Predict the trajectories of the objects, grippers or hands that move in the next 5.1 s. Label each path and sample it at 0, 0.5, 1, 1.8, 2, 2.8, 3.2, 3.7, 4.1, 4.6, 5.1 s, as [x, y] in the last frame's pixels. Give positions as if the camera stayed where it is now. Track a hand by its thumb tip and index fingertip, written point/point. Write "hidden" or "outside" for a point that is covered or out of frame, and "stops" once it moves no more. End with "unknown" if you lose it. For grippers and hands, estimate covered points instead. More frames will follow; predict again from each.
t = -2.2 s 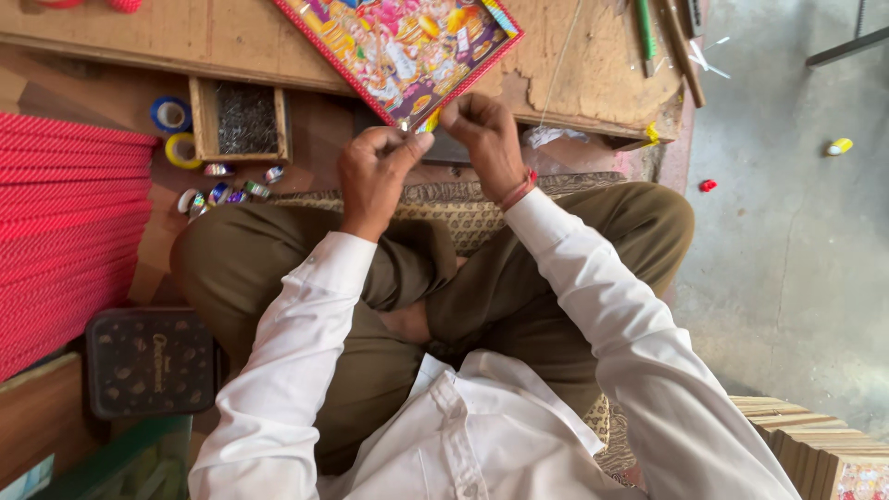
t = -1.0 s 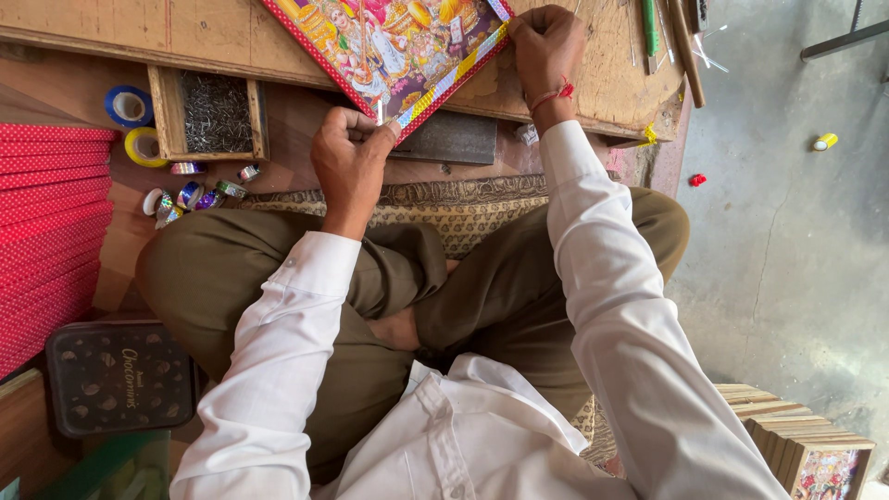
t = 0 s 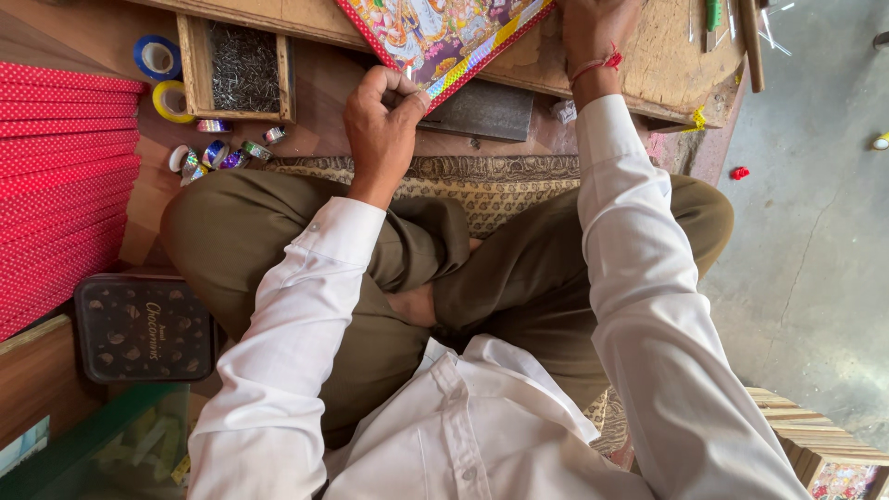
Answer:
red-bordered frame with pink deity picture: [438, 21] [434, 16] outside outside outside [443, 8] [445, 11] [448, 11] outside outside outside
roll of shiny yellow striped tape: [394, 100] [394, 98] [393, 93] hidden hidden hidden hidden [391, 111] [382, 112] [371, 112] [360, 113]
small flat shiny cutting blade: hidden hidden hidden [587, 50] [560, 59] [438, 100] [438, 102] [436, 105] [593, 43] hidden hidden
left hand: [423, 92]/[412, 96] [423, 93]/[409, 92] [426, 89]/[392, 73] [425, 77]/[390, 65] [419, 79]/[385, 66] [406, 91]/[398, 86] [408, 88]/[398, 85] [394, 73]/[392, 70] [423, 82]/[411, 96] [407, 64]/[401, 69] [352, 55]/[367, 78]

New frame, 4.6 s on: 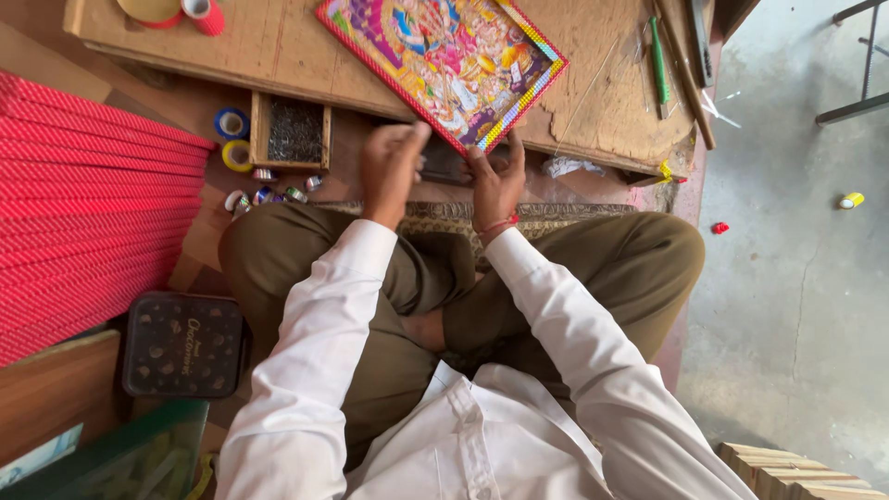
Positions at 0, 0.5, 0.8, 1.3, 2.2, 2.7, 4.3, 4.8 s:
red-bordered frame with pink deity picture: [442, 53] [433, 59] [439, 61] [437, 69] [437, 69] [432, 67] [436, 95] [436, 93]
roll of shiny yellow striped tape: [393, 166] [384, 167] [406, 149] [440, 168] [382, 164] [385, 168] [395, 166] hidden
left hand: [423, 129]/[418, 135] [380, 122]/[391, 141] [411, 140]/[380, 100] [470, 179]/[426, 101] [409, 154]/[397, 168] [412, 153]/[402, 156] [417, 161]/[404, 158] [415, 162]/[394, 149]
right hand: [475, 146]/[508, 124] [552, 72]/[551, 53] [530, 95]/[532, 78] [468, 158]/[460, 151] [566, 46]/[566, 52] [561, 53]/[563, 60] unknown

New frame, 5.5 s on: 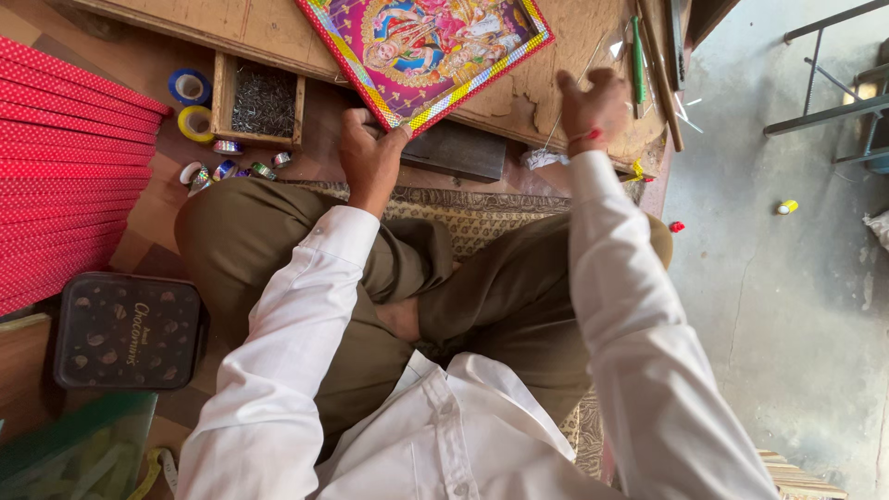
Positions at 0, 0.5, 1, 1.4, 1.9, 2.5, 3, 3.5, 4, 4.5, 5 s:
red-bordered frame with pink deity picture: [424, 35] [429, 38] [442, 57] [444, 63] [444, 63] [441, 60] [424, 32] [466, 52] outside outside outside
roll of shiny yellow striped tape: hidden hidden hidden hidden hidden hidden [369, 155] [338, 147] [367, 124] [389, 130] hidden
small flat shiny cutting blade: hidden hidden [421, 143] [421, 146] [420, 146] [560, 71] hidden hidden hidden [559, 131] [559, 131]
left hand: [405, 126]/[378, 117] [403, 127]/[384, 114] [398, 131]/[395, 121] [398, 129]/[395, 121] [395, 125]/[399, 123] [415, 130]/[401, 145] [389, 125]/[383, 135] [353, 133]/[360, 128] [373, 83]/[382, 96] [396, 92]/[398, 109] [422, 71]/[421, 102]
right hand: [556, 70]/[588, 73] [587, 81]/[617, 66] [421, 136]/[426, 97] [422, 137]/[426, 99] [422, 139]/[423, 99] [548, 79]/[573, 53] [564, 68]/[552, 74] [601, 67]/[574, 57] outside outside outside

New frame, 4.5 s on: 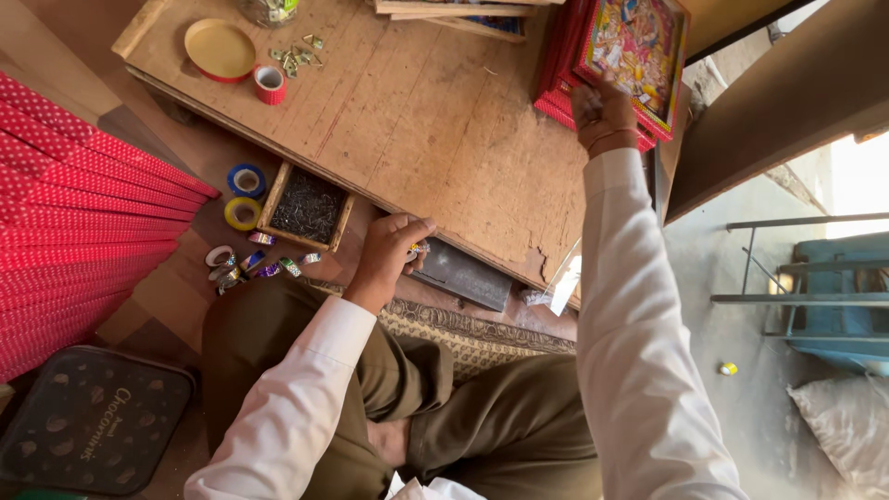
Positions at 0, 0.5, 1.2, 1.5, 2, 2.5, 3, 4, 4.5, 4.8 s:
red-bordered frame with blue deity picture: hidden hidden outside [88, 97] [425, 128] [448, 162] [455, 200] [472, 215] stops
roll of shiny yellow striped tape: [415, 251] hidden hidden hidden hidden [391, 260] [397, 267] [443, 286] [400, 270] [394, 268]
left hand: [430, 223]/[427, 236] [456, 209]/[448, 233] [468, 198]/[472, 218] [455, 192]/[461, 210] [398, 178]/[407, 179] [398, 226]/[402, 226] [408, 243]/[407, 225] [470, 300]/[453, 247] [434, 270]/[416, 275] [426, 267]/[405, 274]
right hand: [601, 60]/[592, 65] [318, 94]/[316, 80] outside unknown

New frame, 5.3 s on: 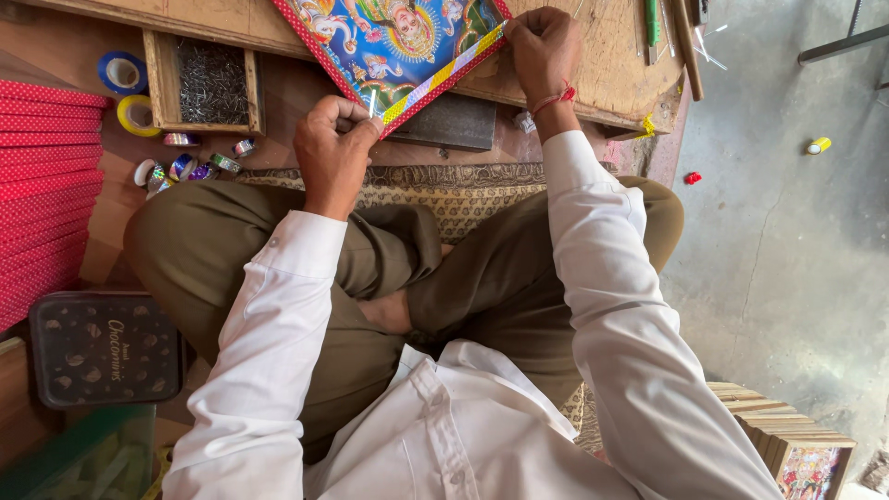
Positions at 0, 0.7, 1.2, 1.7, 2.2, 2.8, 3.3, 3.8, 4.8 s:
red-bordered frame with blue deity picture: [393, 28] [394, 34] [403, 51] [402, 52] [393, 33] [380, 9] [390, 20] [394, 31] [411, 48]
small flat shiny cutting blade: [543, 86] [543, 86] [543, 86] [543, 86] [543, 86] [543, 86] [548, 75] [550, 80] [394, 129]
left hand: [377, 117]/[369, 121] [377, 119]/[370, 122] [383, 116]/[367, 120] [381, 118]/[365, 122] [377, 117]/[358, 98] [385, 107]/[363, 94] [384, 112]/[367, 94] [379, 112]/[361, 90] [369, 116]/[352, 87]

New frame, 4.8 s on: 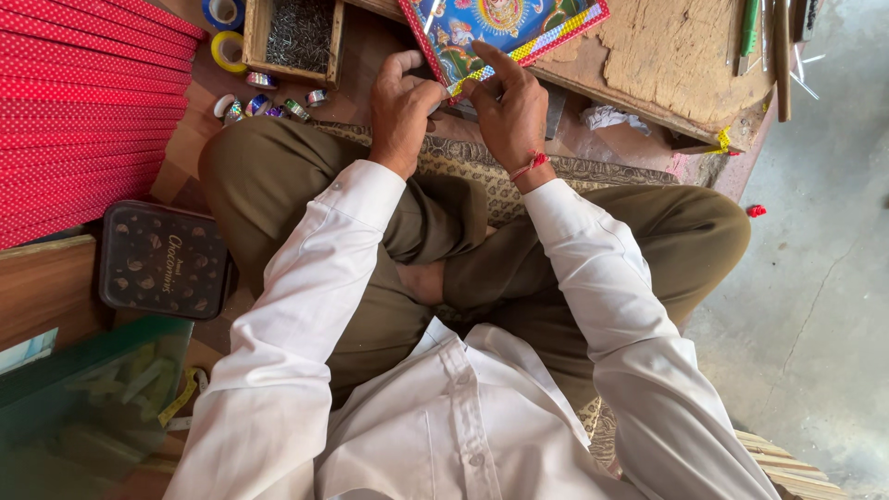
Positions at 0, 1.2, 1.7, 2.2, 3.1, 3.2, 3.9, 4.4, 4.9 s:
red-bordered frame with blue deity picture: [497, 17] outside outside outside outside outside outside outside outside
roll of shiny yellow striped tape: hidden [418, 108] [437, 119] [391, 106] [464, 109] [464, 112] [393, 94] [399, 96] [400, 96]
small flat shiny cutting blade: [463, 100] [620, 77] [616, 72] [611, 66] hidden hidden hidden hidden hidden
left hand: [439, 85]/[427, 56] [429, 57]/[437, 71] [456, 69]/[463, 88] [386, 50]/[397, 61] [496, 124]/[459, 28] [495, 126]/[459, 32] [431, 80]/[418, 97] [431, 92]/[411, 90] [432, 93]/[419, 92]
right hand: [468, 88]/[476, 45] [671, 31]/[704, 9] [500, 75]/[513, 64] outside [499, 93]/[489, 90] [497, 95]/[490, 95] outside outside outside/[644, 4]

